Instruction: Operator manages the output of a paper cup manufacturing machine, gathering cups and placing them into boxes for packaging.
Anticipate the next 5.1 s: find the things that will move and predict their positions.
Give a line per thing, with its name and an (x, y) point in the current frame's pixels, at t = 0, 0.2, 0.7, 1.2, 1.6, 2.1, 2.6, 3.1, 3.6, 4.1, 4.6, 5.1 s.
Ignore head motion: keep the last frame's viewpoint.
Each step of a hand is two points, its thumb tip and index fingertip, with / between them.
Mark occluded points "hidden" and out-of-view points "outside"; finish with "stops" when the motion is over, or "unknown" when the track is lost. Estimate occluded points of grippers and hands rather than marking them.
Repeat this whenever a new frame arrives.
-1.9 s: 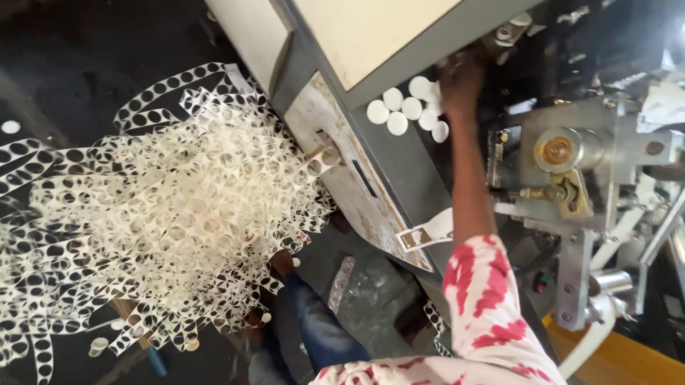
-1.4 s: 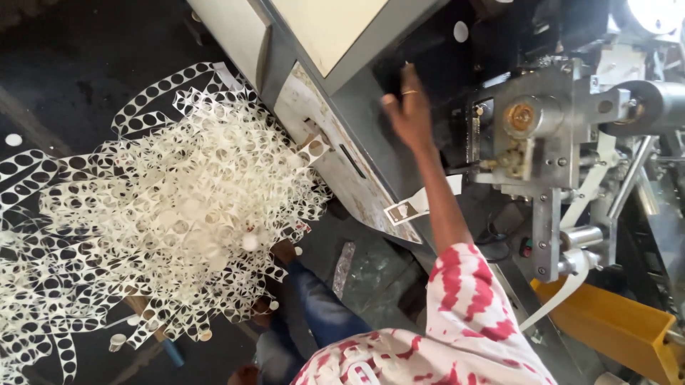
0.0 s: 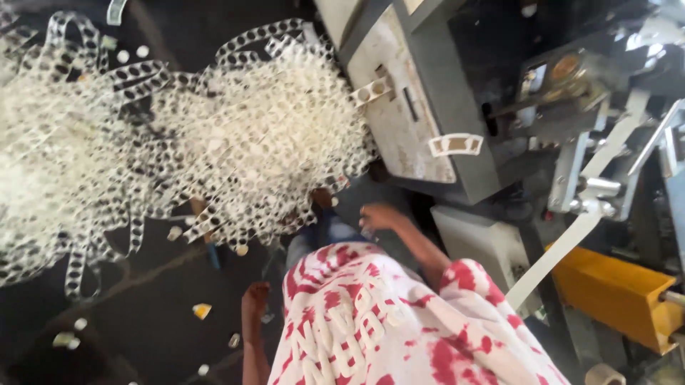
clear plastic sleeve with green print: hidden (259, 313) (232, 365) (197, 322) (255, 355) (261, 301) outside outside outside outside outside outside
left hand: (265, 286)/(266, 285) (250, 315)/(251, 314) (185, 362)/(191, 357) (190, 335)/(193, 333) (250, 324)/(252, 325) (262, 270)/(262, 273) (353, 370)/(358, 351) outside outside outside outside outside
right hand: (361, 228)/(363, 220) (341, 219)/(344, 208) (341, 191)/(345, 184) (356, 215)/(361, 210) (328, 234)/(333, 233) (389, 310)/(385, 304) outside outside outside outside outside outside

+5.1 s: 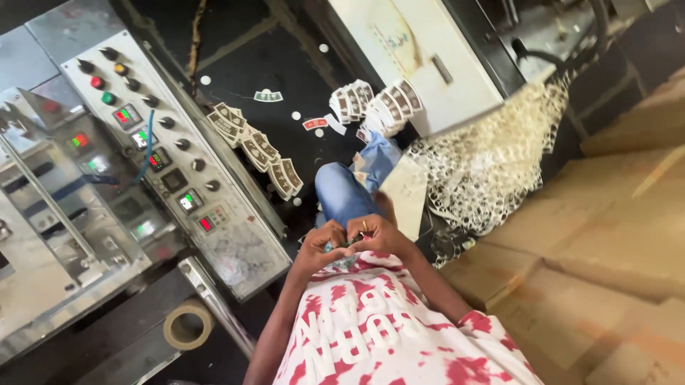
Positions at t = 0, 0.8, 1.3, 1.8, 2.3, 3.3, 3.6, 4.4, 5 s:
clear plastic sleeve with green print: (342, 248) outside outside outside outside outside outside outside outside
left hand: (351, 254)/(334, 250) outside outside outside outside outside outside outside outside
right hand: (350, 252)/(354, 244) outside outside outside outside outside unknown

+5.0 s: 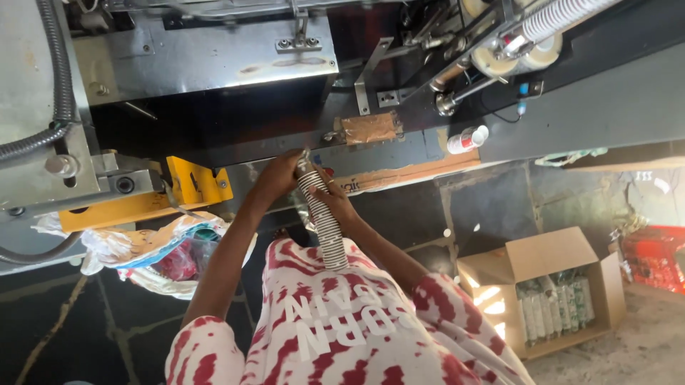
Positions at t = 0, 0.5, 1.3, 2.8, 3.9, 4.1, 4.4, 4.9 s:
clear plastic sleeve with green print: (306, 209) (300, 196) (274, 224) (322, 254) (334, 230) (356, 229) (372, 273) (350, 240)
stack of paper cups: (323, 216) (318, 234) (316, 262) (322, 255) (327, 230) (356, 228) (371, 271) (349, 240)
left hand: (299, 173)/(305, 154) (281, 189)/(293, 170) (304, 267)/(312, 240) (328, 277)/(334, 231) (329, 231)/(326, 227) (328, 222)/(333, 221) (338, 220)/(352, 212) (340, 227)/(347, 213)
right hand: (315, 189)/(317, 166) (292, 205)/(299, 177) (317, 274)/(310, 244) (330, 249)/(318, 243) (359, 226)/(357, 220) (352, 248)/(346, 255) (361, 215)/(356, 209) (356, 222)/(354, 218)

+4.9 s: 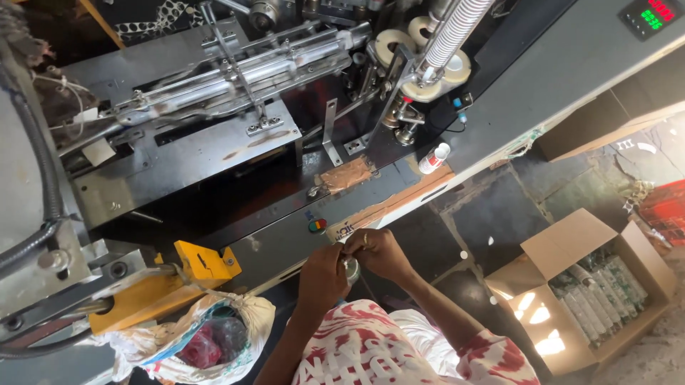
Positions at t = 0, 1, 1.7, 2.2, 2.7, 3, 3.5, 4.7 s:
clear plastic sleeve with green print: (350, 269) (342, 267) (351, 286) (357, 298) (409, 263) (623, 262) hidden hidden
stack of paper cups: (350, 271) (342, 269) (351, 288) (356, 304) (410, 269) (629, 266) hidden hidden
stack of paper cups: (454, 32) (454, 32) (454, 32) (454, 32) (454, 32) (454, 32) (464, 18) outside
left hand: (338, 259)/(340, 245) (336, 276)/(337, 277) (347, 268)/(357, 268) (359, 285)/(360, 293) (391, 256)/(395, 246) (403, 276)/(397, 261) (416, 276)/(410, 263) (415, 221)/(407, 193)
right hand: (351, 251)/(347, 247) (342, 264)/(342, 252) (356, 275)/(363, 283) (376, 265)/(390, 271) (377, 297)/(397, 247) (548, 257)/(577, 252) (428, 65)/(449, 31) outside

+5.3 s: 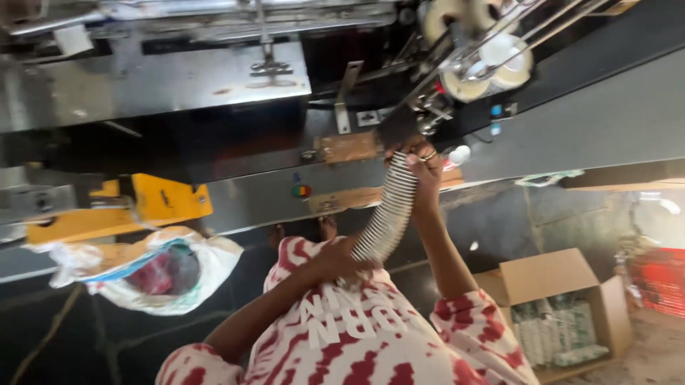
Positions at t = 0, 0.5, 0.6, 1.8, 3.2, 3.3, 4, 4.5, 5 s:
stack of paper cups: (387, 214) (244, 189) stops
clear plastic sleeve with green print: hidden hidden hidden (181, 262) (144, 286) (92, 336) (155, 297) (123, 345) (236, 251)
left hand: (374, 262)/(369, 220) (218, 213)/(214, 195) (226, 244)/(220, 244) (169, 270)/(171, 270) (140, 298)/(140, 304) (87, 367)/(92, 364) (126, 333)/(122, 322) (221, 297)/(215, 297) (193, 243)/(200, 253)
right hand: (408, 161)/(410, 162) (307, 183)/(304, 173) (348, 158)/(344, 151) (286, 230)/(272, 225) (176, 282)/(165, 274) (185, 271)/(176, 262) (190, 271)/(181, 262) (217, 300)/(167, 275) (291, 237)/(292, 238)

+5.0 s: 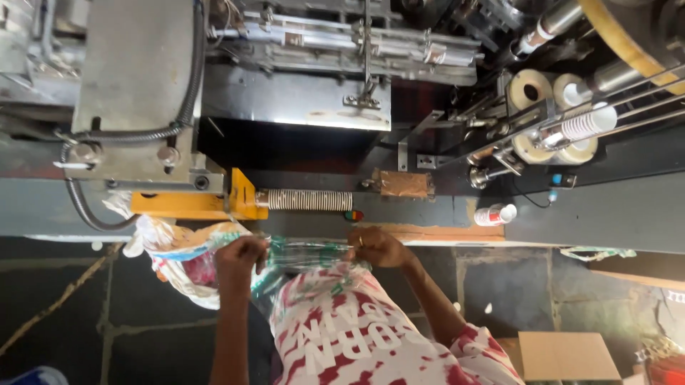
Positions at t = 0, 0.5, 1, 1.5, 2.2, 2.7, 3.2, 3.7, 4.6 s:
stack of paper cups: (307, 200) (307, 200) (307, 200) (307, 200) (340, 239) (345, 249) (363, 258) (379, 251) (380, 266)
clear plastic sleeve with green print: (300, 257) (336, 250) (326, 276) (365, 274) (307, 235) (321, 205) (336, 242) (411, 224) (378, 265)
left hand: (268, 241)/(268, 251) (333, 244)/(329, 247) (366, 256)/(363, 257) (351, 306)/(359, 298) (315, 204)/(319, 183) (334, 224)/(348, 209) (374, 272)/(381, 242) (387, 265)/(382, 237) (374, 262)/(380, 253)
right hand: (351, 255)/(351, 256) (352, 248)/(357, 249) (375, 274)/(374, 265) (402, 315)/(420, 309) (328, 221)/(336, 206) (338, 234)/(334, 228) (344, 248)/(343, 219) (391, 224)/(384, 240) (363, 232)/(359, 233)

